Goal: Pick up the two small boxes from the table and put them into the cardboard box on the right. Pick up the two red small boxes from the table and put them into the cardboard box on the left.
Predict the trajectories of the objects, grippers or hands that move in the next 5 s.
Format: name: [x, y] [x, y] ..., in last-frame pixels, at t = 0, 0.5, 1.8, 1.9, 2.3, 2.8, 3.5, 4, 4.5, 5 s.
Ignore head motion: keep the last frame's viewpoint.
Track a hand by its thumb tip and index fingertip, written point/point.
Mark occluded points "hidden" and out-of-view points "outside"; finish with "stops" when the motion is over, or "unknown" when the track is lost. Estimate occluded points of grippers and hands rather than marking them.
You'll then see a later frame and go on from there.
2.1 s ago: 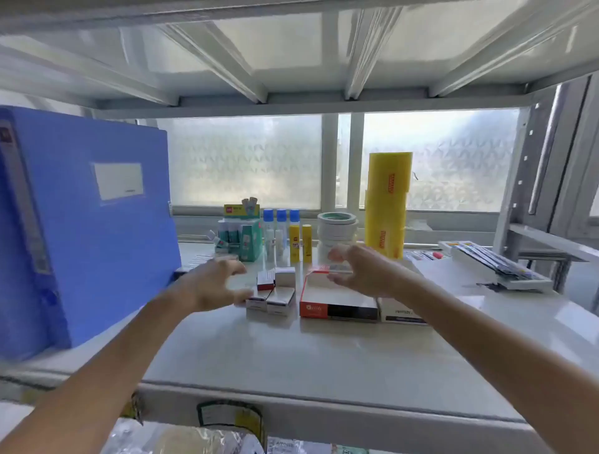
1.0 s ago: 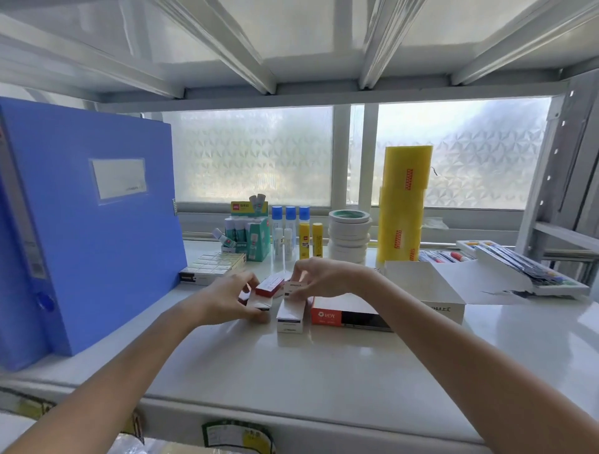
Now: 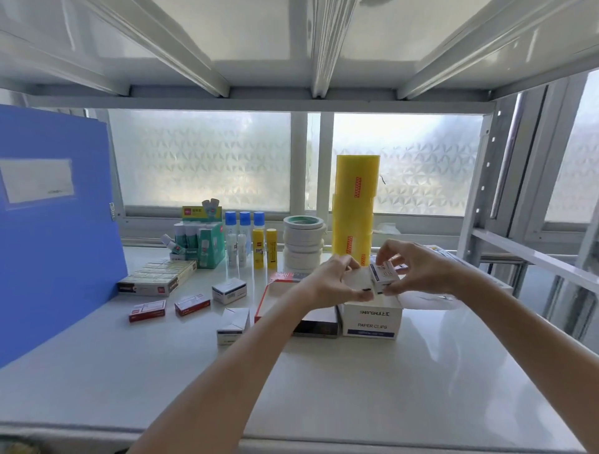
small white paper clip box: [382, 275] [366, 281] hidden hidden hidden hidden hidden hidden hidden hidden
small white paper clip box: [233, 327] [233, 327] [368, 291] [362, 295] hidden hidden hidden hidden hidden hidden
small white paper clip box: [229, 291] [229, 291] [377, 270] [372, 275] stops
small red staple box: [148, 310] [148, 310] [148, 310] [148, 310] [159, 303] [173, 295] [285, 306] [284, 304] [287, 305] [288, 307]
small red staple box: [192, 304] [192, 304] [192, 304] [192, 304] [192, 304] [188, 298] [303, 303] [305, 306] [306, 298] [304, 305]
left hand: [373, 298]/[360, 274] [377, 302]/[359, 270] [372, 303]/[367, 283] [370, 303]/[364, 298] [205, 289]/[207, 278] [179, 297]/[177, 290] [289, 313]/[291, 292] [293, 312]/[294, 293] [293, 314]/[298, 296] [289, 315]/[291, 296]
right hand: [384, 297]/[378, 268] [368, 297]/[362, 271] [369, 289]/[362, 275] [368, 291]/[360, 278] [265, 282]/[263, 279] [200, 301]/[206, 288] [308, 317]/[298, 292] [304, 318]/[298, 293] [302, 282]/[310, 297] [300, 315]/[301, 301]

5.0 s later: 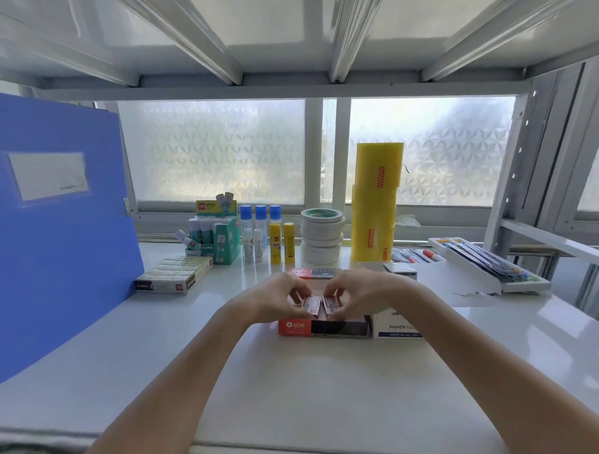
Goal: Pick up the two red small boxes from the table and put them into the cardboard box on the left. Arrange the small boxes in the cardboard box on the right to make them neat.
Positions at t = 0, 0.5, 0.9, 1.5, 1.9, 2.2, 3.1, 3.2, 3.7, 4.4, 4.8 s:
small white paper clip box: [401, 271] [401, 271] [401, 271] [401, 272] [401, 273] [402, 272] [410, 254] [411, 255] [410, 261] [400, 270] [393, 277]
left hand: [313, 314]/[313, 293] [317, 313]/[312, 293] [317, 313]/[311, 293] [319, 303]/[312, 277] [395, 278]/[387, 266] [400, 298]/[383, 275] [385, 296]/[386, 268] [379, 296]/[379, 269] [384, 298]/[379, 277] [370, 290]/[374, 282] [368, 285]/[372, 280]
right hand: [325, 314]/[325, 298] [324, 313]/[320, 295] [324, 314]/[320, 296] [343, 265]/[340, 248] [403, 293]/[393, 273] [398, 277]/[396, 273] [406, 242]/[396, 243] [409, 240]/[395, 242] [405, 284]/[395, 255] [398, 287]/[392, 260] [404, 293]/[388, 268]

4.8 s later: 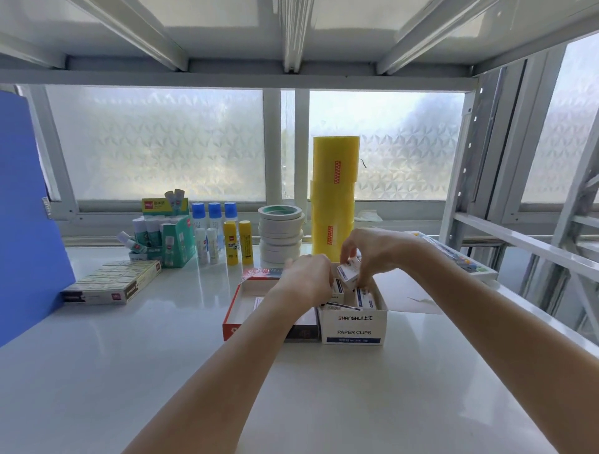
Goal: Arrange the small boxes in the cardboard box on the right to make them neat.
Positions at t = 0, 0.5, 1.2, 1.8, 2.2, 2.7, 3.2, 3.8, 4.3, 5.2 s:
small white paper clip box: [349, 274] [347, 284] [342, 287] hidden hidden hidden [346, 266] [351, 265] [371, 279] [380, 277]
left hand: [323, 284]/[328, 278] [324, 288]/[327, 281] [331, 290]/[331, 283] [359, 300]/[353, 278] [347, 293]/[334, 264] [341, 293]/[319, 280] [343, 291]/[331, 265] [348, 293]/[330, 262] [349, 308]/[341, 281] [370, 285]/[354, 269]
right hand: [359, 291]/[345, 265] [361, 275]/[354, 274] [365, 281]/[348, 290] [353, 302]/[345, 280] [332, 286]/[329, 251] [341, 310]/[334, 302] [351, 254]/[343, 246] [353, 280]/[343, 248] [377, 290]/[357, 264] [383, 290]/[366, 263]

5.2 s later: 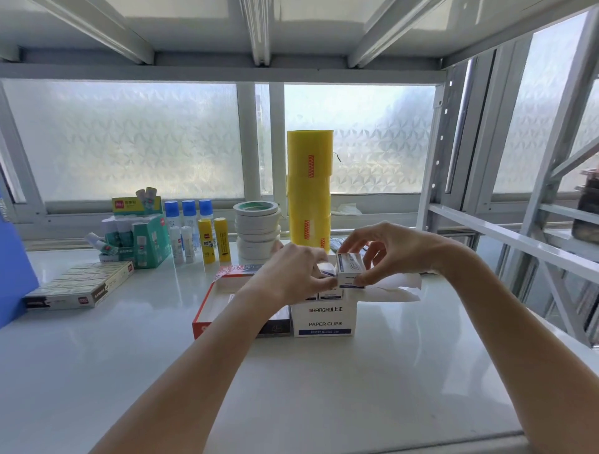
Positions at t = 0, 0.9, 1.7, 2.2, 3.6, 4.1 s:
small white paper clip box: [351, 269] [338, 283] [331, 290] [331, 289] hidden hidden
left hand: [342, 277]/[328, 262] [319, 299]/[312, 288] [301, 302]/[305, 288] [313, 288]/[307, 277] [214, 281]/[216, 297] [216, 279]/[215, 290]
right hand: [354, 282]/[338, 256] [341, 294]/[326, 270] [335, 307]/[325, 275] [336, 302]/[325, 279] [337, 265]/[345, 279] [337, 264]/[350, 282]

